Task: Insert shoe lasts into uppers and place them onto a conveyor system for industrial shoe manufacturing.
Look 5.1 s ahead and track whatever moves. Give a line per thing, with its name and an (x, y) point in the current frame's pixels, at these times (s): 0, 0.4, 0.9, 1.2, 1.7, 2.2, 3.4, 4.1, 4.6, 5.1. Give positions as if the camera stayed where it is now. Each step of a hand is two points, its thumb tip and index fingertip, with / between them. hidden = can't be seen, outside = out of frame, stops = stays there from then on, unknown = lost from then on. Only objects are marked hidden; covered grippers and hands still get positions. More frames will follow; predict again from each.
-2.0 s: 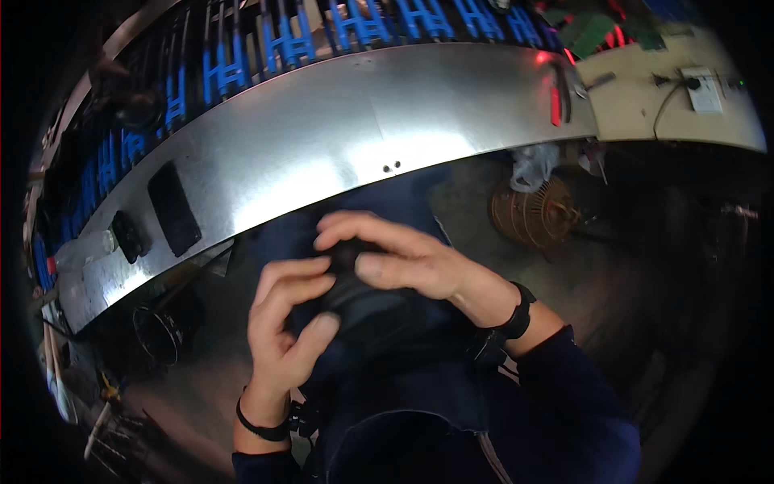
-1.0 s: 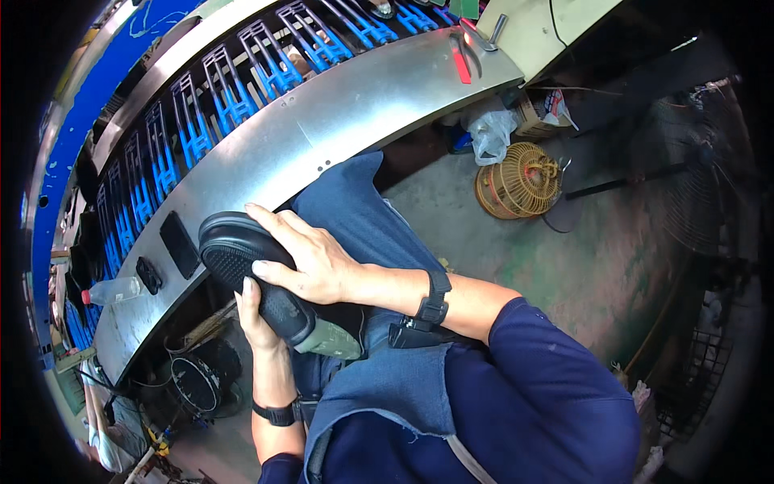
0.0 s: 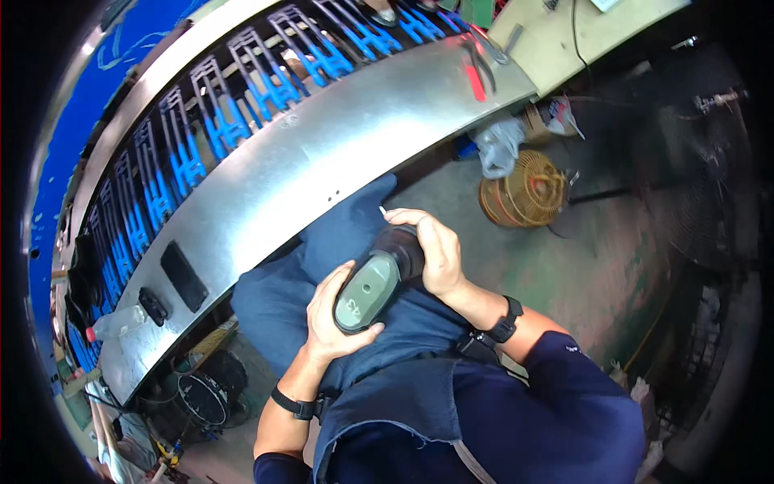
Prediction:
black shoe on green last: (377, 278) (208, 197) (175, 204) (138, 197) stops
black shoe upper on green last: (381, 11) (381, 11) (388, 33) (360, 80) (322, 122) (394, 342) (371, 328) (375, 360) (374, 381) (376, 398)
black rubber sole: hidden hidden hidden hidden (68, 140) (284, 331) (305, 397) (304, 403) (289, 402) (289, 416)
left hand: (377, 322)/(348, 270) (179, 177)/(191, 176) (176, 197)/(167, 182) unknown
right hand: (429, 216)/(396, 217) (376, 89)/(377, 88) (381, 36)/(394, 17) (387, 115)/(400, 94) (350, 154)/(353, 112) (338, 275)/(329, 253) (398, 299)/(360, 322) (410, 334)/(364, 335) (416, 352)/(366, 350) (420, 370)/(365, 360)

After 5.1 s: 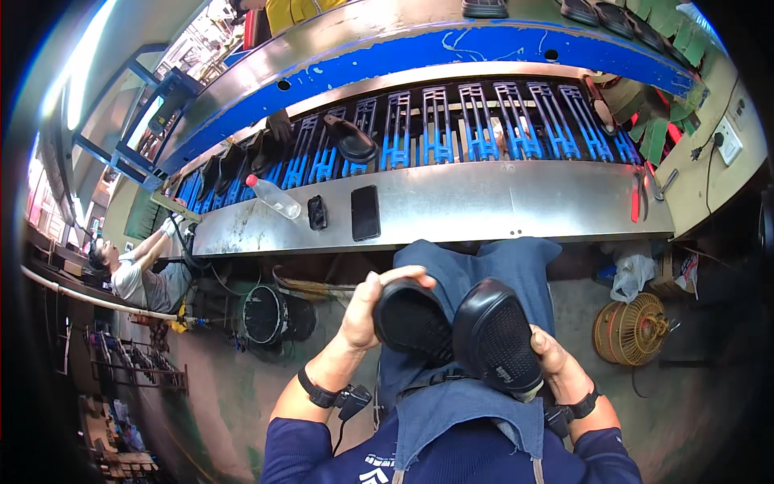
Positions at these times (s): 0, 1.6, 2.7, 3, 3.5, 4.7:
black shoe upper on green last: (498, 339) (477, 355) (478, 369) (489, 355) (538, 327) (426, 299)
black rubber sole: (414, 322) (443, 314) (452, 340) (463, 323) (514, 296) (455, 259)
left hand: (372, 273)/(423, 270) (433, 288)/(479, 282) (445, 344)/(468, 299) (477, 367)/(468, 289) (510, 355)/(512, 257) (396, 261)/(438, 250)
right hand: (536, 338)/(487, 331) (520, 351)/(475, 339) (513, 357)/(478, 349) (524, 347)/(482, 342) (566, 305)/(521, 293) (443, 339)/(464, 285)

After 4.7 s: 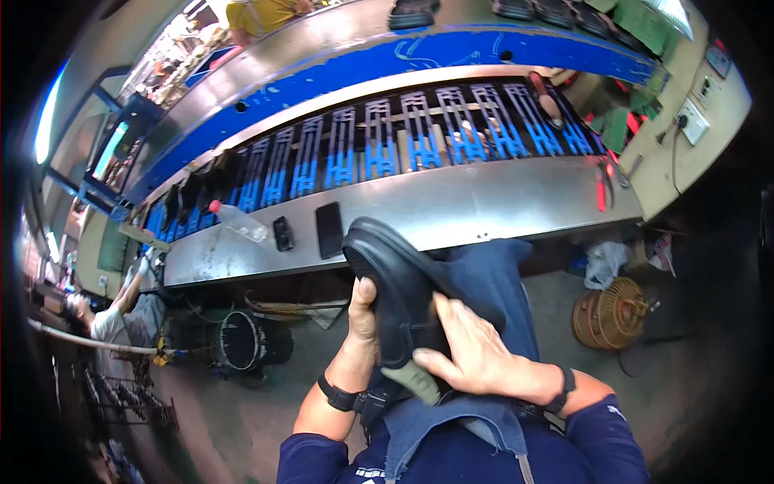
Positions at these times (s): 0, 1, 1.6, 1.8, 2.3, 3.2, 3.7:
black shoe upper on green last: (399, 315) (417, 329) (440, 277) (443, 275) (443, 265) (447, 274) (459, 359)
black rubber sole: (423, 272) (446, 303) (445, 301) (445, 296) (452, 309) (444, 284) (463, 377)
left hand: (365, 280)/(406, 263) (379, 268)/(428, 269) (404, 236)/(434, 234) (419, 234)/(431, 239) (446, 345)/(452, 334) (443, 317)/(436, 256) (336, 354)/(399, 266)
right hand: (420, 353)/(435, 297) (471, 373)/(452, 340) (453, 221)/(441, 233) (446, 230)/(441, 237) (480, 339)/(478, 323) (460, 298)/(435, 270) (508, 364)/(428, 311)

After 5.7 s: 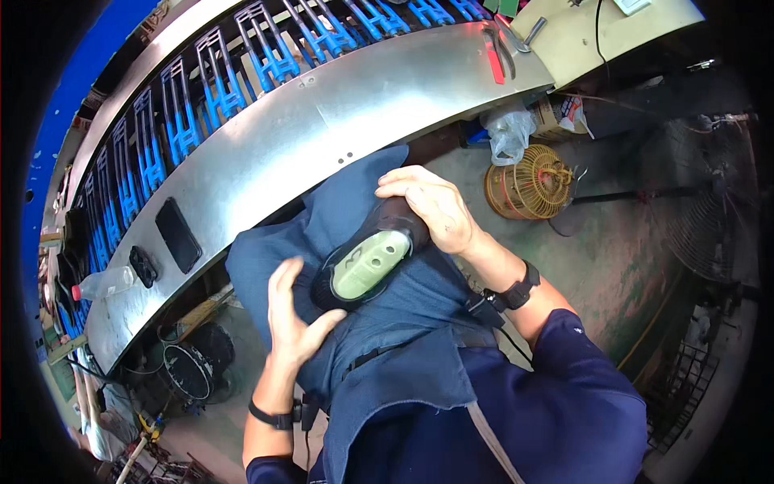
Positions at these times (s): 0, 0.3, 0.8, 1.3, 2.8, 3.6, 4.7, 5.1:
black shoe upper on green last: (373, 254) (377, 228) (167, 151) hidden (130, 152) (130, 152) (130, 152) hidden
black rubber sole: (327, 288) (237, 211) (187, 158) hidden (139, 165) (139, 165) (139, 165) hidden
black shoe upper on green last: outside outside outside (397, 16) (402, 306) (330, 413) outside outside
black rubber sole: hidden hidden hidden hidden (248, 304) (272, 318) (306, 334) (318, 339)
left hand: (341, 304)/(312, 272) (374, 277)/(349, 223) (150, 127)/(150, 134) (133, 41)/outside (177, 307)/(192, 257) (174, 367)/(224, 306) (237, 416)/(281, 344) (256, 414)/(301, 351)
right hand: (407, 195)/(388, 193) (414, 164)/(384, 176) (386, 10)/outside (423, 28)/(426, 36) (402, 228)/(343, 246) (384, 302)/(335, 329) (383, 346)/(350, 342) (394, 351)/(362, 344)

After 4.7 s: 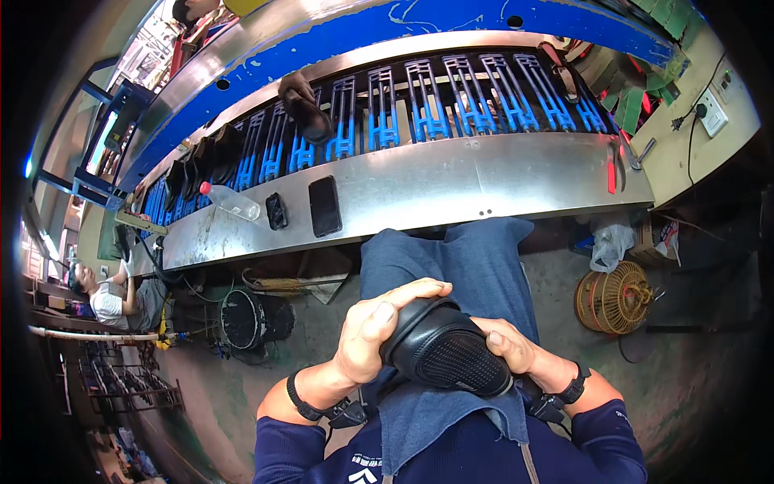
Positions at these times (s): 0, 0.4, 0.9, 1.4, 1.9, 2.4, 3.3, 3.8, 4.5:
black shoe upper on green last: (453, 353) (461, 359) (461, 364) (480, 350) (517, 324) (521, 328) (504, 318) (513, 313) (409, 333)
black rubber sole: (411, 324) (419, 332) (424, 337) (442, 317) (482, 284) (487, 296) (461, 261) (473, 267) (437, 318)
left hand: (386, 309)/(435, 289) (399, 317)/(447, 299) (422, 367)/(435, 301) (460, 366)/(443, 290) (477, 345)/(481, 265) (476, 342)/(493, 277) (468, 296)/(482, 247) (505, 329)/(504, 231) (349, 277)/(411, 260)
right hand: (489, 334)/(454, 335) (494, 341)/(461, 341) (498, 350)/(458, 345) (517, 332)/(465, 331) (541, 294)/(489, 287) (542, 298)/(496, 294) (538, 290)/(478, 285) (542, 288)/(497, 279) (427, 306)/(418, 242)

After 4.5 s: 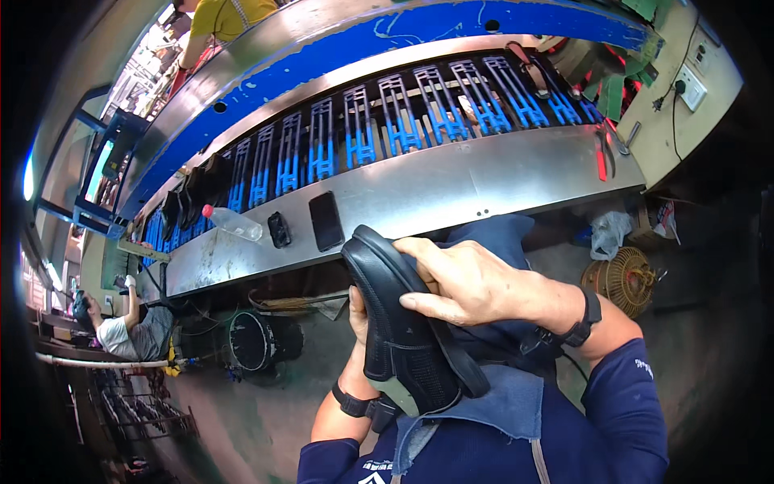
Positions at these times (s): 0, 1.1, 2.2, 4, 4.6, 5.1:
black shoe upper on green last: (399, 333) (418, 299) (431, 241) (442, 302) (433, 268) (410, 282)
black rubber sole: (433, 321) (395, 287) (443, 281) (428, 268) (416, 221) (394, 233)
left hand: (339, 285)/(397, 264) (362, 287)/(380, 271) (437, 315)/(436, 292) (437, 310)/(384, 252) (432, 249)/(401, 215) (377, 255)/(381, 249)
right hand: (413, 304)/(398, 244) (402, 269)/(406, 208) (462, 309)/(459, 284) (434, 303)/(418, 209) (428, 236)/(420, 207) (435, 290)/(436, 257)

